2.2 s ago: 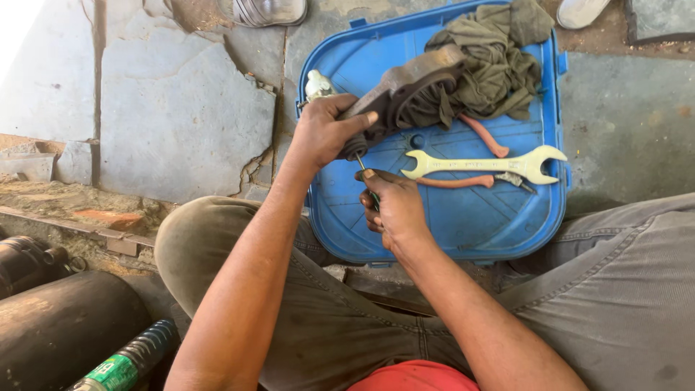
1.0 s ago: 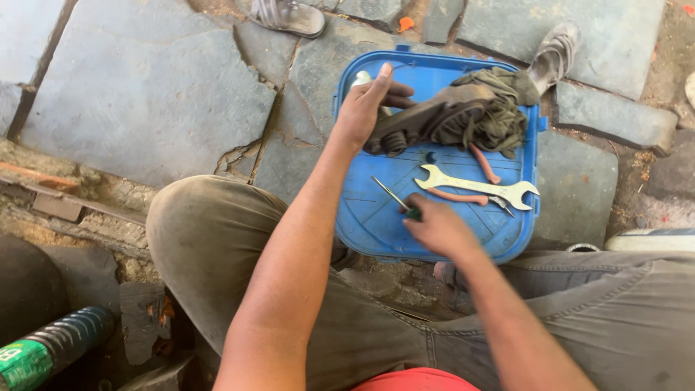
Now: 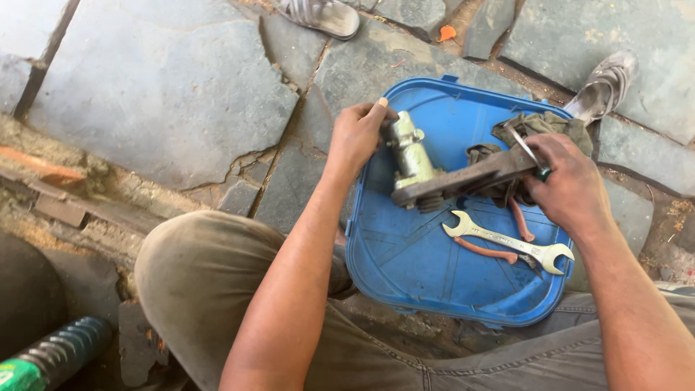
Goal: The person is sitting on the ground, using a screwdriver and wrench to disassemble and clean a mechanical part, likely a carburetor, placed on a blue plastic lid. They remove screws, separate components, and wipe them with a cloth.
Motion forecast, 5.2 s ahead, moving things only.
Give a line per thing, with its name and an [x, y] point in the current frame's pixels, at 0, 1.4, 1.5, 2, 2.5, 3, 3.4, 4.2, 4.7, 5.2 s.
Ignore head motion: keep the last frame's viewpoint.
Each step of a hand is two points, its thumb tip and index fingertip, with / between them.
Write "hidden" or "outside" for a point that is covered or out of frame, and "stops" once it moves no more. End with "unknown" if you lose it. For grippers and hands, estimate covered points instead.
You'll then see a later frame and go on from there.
rusty metal flange with silver cylinder: [451, 179] [475, 241] [469, 241] [469, 241] [472, 247] [487, 249] [526, 230] [488, 244] [501, 233] [505, 225]
green-handled screwdriver: [536, 164] [556, 229] [569, 220] [551, 207] [569, 189] [565, 177] [607, 194] [616, 263] [572, 317] [546, 283]
left hand: [384, 99]/[392, 115] [458, 184]/[451, 184] [456, 195]/[448, 191] [457, 217]/[446, 208] [472, 197]/[442, 211] [504, 228]/[489, 209] [525, 252]/[498, 209] [543, 199]/[525, 184] [561, 199]/[526, 183] [561, 181]/[534, 184]
right hand: [526, 178]/[529, 142] [549, 239]/[549, 217] [553, 233]/[560, 214] [532, 211]/[537, 215] [546, 191]/[540, 188] [519, 219]/[538, 169] [544, 240]/[580, 181] [621, 291]/[606, 257] [568, 341]/[563, 311] [541, 293]/[522, 253]

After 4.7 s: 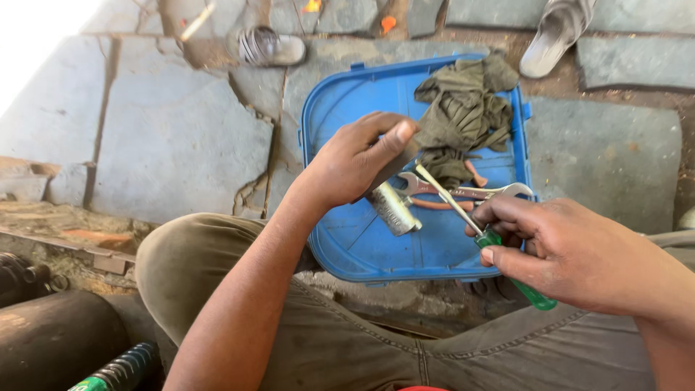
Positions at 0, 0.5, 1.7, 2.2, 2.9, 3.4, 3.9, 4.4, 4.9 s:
rusty metal flange with silver cylinder: [387, 176] [386, 168] [394, 160] [397, 153] [388, 149] [380, 165] stops
green-handled screwdriver: [482, 234] [434, 207] [436, 183] [413, 194] [409, 189] [434, 187] [413, 191] [424, 185] [407, 197]
left hand: [405, 130]/[409, 129] [401, 116]/[411, 127] [410, 112]/[417, 115] [409, 114]/[417, 118] [404, 103]/[415, 109] [415, 106]/[430, 104] [408, 101]/[421, 98] [409, 105]/[423, 102] [402, 103]/[418, 101]
right hand: [475, 255]/[481, 232] [423, 215]/[413, 188] [441, 201]/[438, 170] [409, 216]/[407, 185] [414, 225]/[410, 189] [437, 202]/[436, 177] [408, 208]/[409, 191] [421, 201]/[420, 188] [420, 196]/[411, 181]

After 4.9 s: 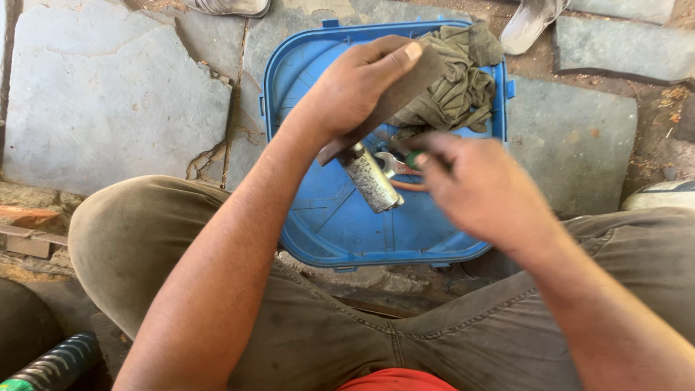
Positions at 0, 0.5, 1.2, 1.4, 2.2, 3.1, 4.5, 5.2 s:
rusty metal flange with silver cylinder: [378, 122] [383, 117] [382, 129] [379, 138] [367, 127] stops
green-handled screwdriver: [412, 156] [420, 140] [426, 135] [416, 146] [403, 143] [384, 149] stops
left hand: [412, 49]/[423, 51] [405, 73]/[424, 71] [392, 101]/[414, 108] [393, 103]/[404, 108] [330, 63]/[335, 109] [343, 68]/[344, 109] stops
right hand: [428, 155]/[415, 140] [414, 169]/[401, 147] [407, 183]/[396, 160] [395, 191]/[385, 169] [383, 181]/[372, 158] [390, 193]/[375, 169] [388, 182]/[375, 160] [387, 183]/[375, 157]

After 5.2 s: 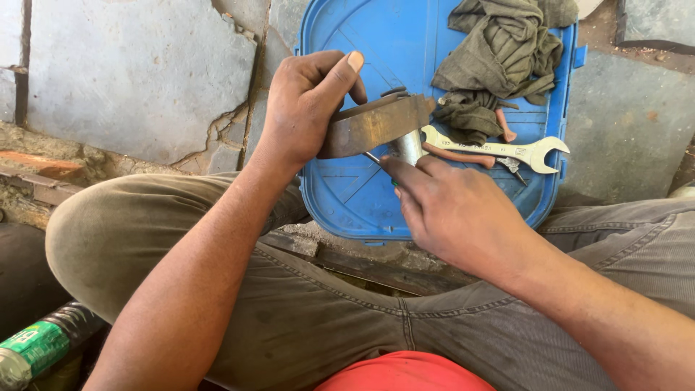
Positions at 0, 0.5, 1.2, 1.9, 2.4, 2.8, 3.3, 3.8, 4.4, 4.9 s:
rusty metal flange with silver cylinder: [378, 127] [376, 127] [379, 126] [378, 126] [379, 129] [384, 151] [414, 161] [390, 163] [412, 174] [451, 48]
green-handled screwdriver: [393, 176] [393, 176] [399, 184] [376, 187] [335, 218] [402, 222] [436, 213] stops
left hand: [357, 57]/[355, 99] [357, 56]/[355, 98] [356, 60]/[355, 98] [358, 64]/[357, 97] [354, 56]/[361, 94] [391, 56]/[390, 96] [404, 126]/[365, 106] [414, 140]/[408, 116] [402, 167]/[430, 64] [254, 62]/[291, 1]
right hand: [401, 191]/[389, 159] [403, 191]/[391, 158] [401, 202]/[383, 175] [381, 205]/[376, 195] [353, 227]/[349, 210] [432, 232]/[416, 207] [431, 184]/[439, 158] [415, 163]/[405, 126] [435, 124]/[408, 130] [543, 86]/[509, 42]

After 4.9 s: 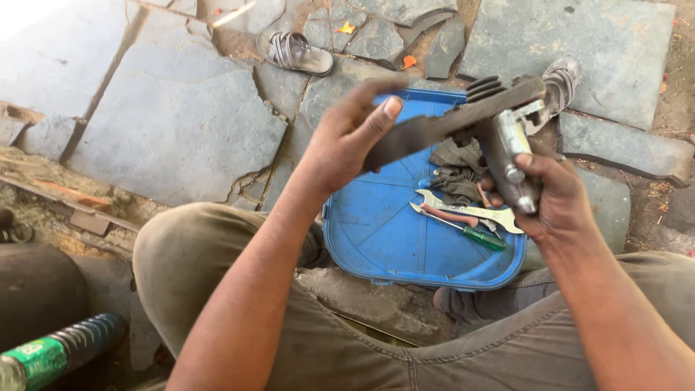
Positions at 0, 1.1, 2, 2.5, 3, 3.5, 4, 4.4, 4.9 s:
rusty metal flange with silver cylinder: [478, 125] [423, 158] [395, 173] [379, 167] [386, 168] [388, 171] [387, 168] stops
green-handled screwdriver: [467, 230] [467, 230] [467, 230] [467, 230] [483, 203] [446, 160] [466, 146] [482, 154] [482, 154]
silver double open-ended wrench: [469, 211] [469, 211] [469, 211] [469, 211] [469, 211] [469, 211] [469, 211] [466, 188] [541, 173]
left hand: [393, 102]/[401, 84] [421, 103]/[431, 111] [359, 123]/[373, 126] [369, 114]/[364, 109] [379, 121]/[374, 107] [385, 123]/[378, 106] [380, 116]/[372, 98] [378, 117]/[369, 98] [374, 106]/[366, 95]
right hand: [521, 157]/[497, 137] [452, 176]/[434, 165] [397, 160]/[406, 123] [457, 211]/[457, 194] [498, 222]/[511, 203] [454, 185]/[462, 166] [497, 174]/[506, 161] [503, 196]/[498, 186] [572, 201]/[571, 203]

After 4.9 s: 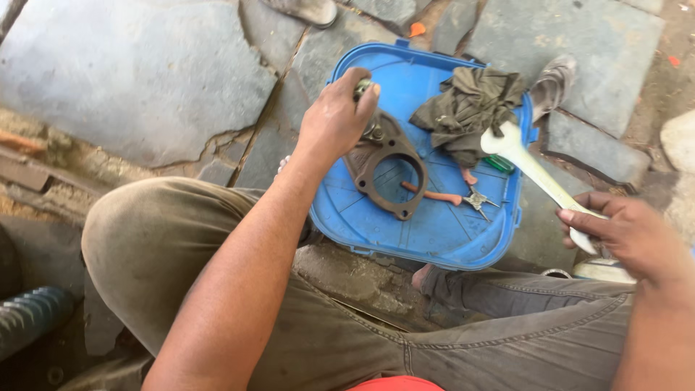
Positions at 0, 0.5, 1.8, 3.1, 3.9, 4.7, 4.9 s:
silver double open-ended wrench: [543, 181] [548, 295] [493, 263] [377, 335] [374, 268] [393, 248] [414, 206]
left hand: [377, 88]/[366, 74] [385, 90]/[376, 80] [390, 100]/[379, 82] [384, 99]/[370, 76] [384, 99]/[369, 76] [384, 101]/[370, 77] [386, 104]/[372, 79]
right hand: [560, 210]/[556, 211] [483, 277]/[477, 270] [448, 256]/[445, 252] [436, 339]/[408, 339] [424, 272]/[413, 274] [443, 268]/[433, 264] [467, 247]/[466, 214]

